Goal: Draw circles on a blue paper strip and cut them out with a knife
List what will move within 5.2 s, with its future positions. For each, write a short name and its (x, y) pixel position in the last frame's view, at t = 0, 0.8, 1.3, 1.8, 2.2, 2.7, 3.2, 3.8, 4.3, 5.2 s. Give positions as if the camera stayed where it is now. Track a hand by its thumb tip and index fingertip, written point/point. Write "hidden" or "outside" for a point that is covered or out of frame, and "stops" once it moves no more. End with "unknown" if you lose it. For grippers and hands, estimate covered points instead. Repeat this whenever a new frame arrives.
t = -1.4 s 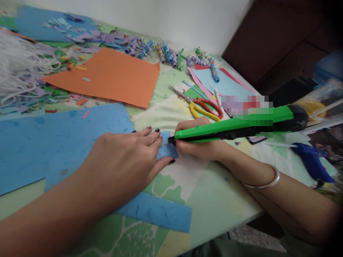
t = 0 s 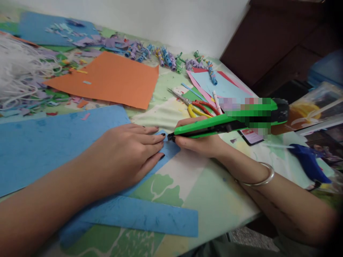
green and black utility knife: (228, 121) (223, 129) (218, 116) (219, 117) (218, 118) (218, 118) (221, 119) (222, 118) (223, 120) (222, 126)
wide blue paper strip with circles: (122, 186) (128, 187) (138, 184) (139, 183) (139, 183) (146, 181) (148, 178) (148, 178) (148, 178) (103, 80)
narrow blue paper strip: (140, 215) (140, 215) (140, 215) (140, 215) (140, 215) (147, 229) (173, 206) stops
left hand: (165, 152)/(166, 148) (160, 145)/(162, 144) (162, 145)/(166, 138) (160, 144)/(167, 137) (158, 143)/(166, 132) (163, 148)/(163, 129) (163, 146)/(163, 131) (164, 148)/(164, 131) (163, 149)/(163, 131) (63, 15)/(61, 13)
right hand: (174, 140)/(184, 144) (173, 137)/(180, 140) (172, 131)/(179, 134) (173, 131)/(182, 136) (172, 131)/(180, 135) (171, 133)/(182, 137) (171, 135)/(177, 137) (172, 134)/(179, 138) (173, 134)/(179, 138) (179, 110)/(173, 100)

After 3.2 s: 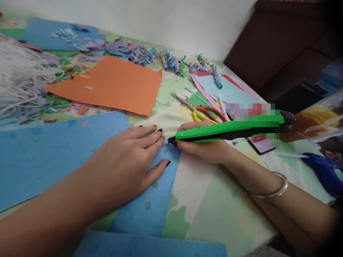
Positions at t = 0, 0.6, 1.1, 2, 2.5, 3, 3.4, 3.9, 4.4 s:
green and black utility knife: (232, 129) (233, 128) (234, 130) (232, 135) (267, 141) (325, 162) (313, 177) (260, 136) (240, 127)
wide blue paper strip with circles: (150, 194) (150, 194) (150, 194) hidden (147, 113) (149, 105) (144, 107) (122, 154) (144, 161)
right hand: (176, 144)/(182, 147) (177, 143)/(184, 148) (178, 144)/(184, 148) (185, 118)/(177, 106) (193, 127)/(176, 113) (209, 140)/(190, 117) (201, 156)/(183, 130) (190, 137)/(181, 132) (183, 141)/(196, 148)

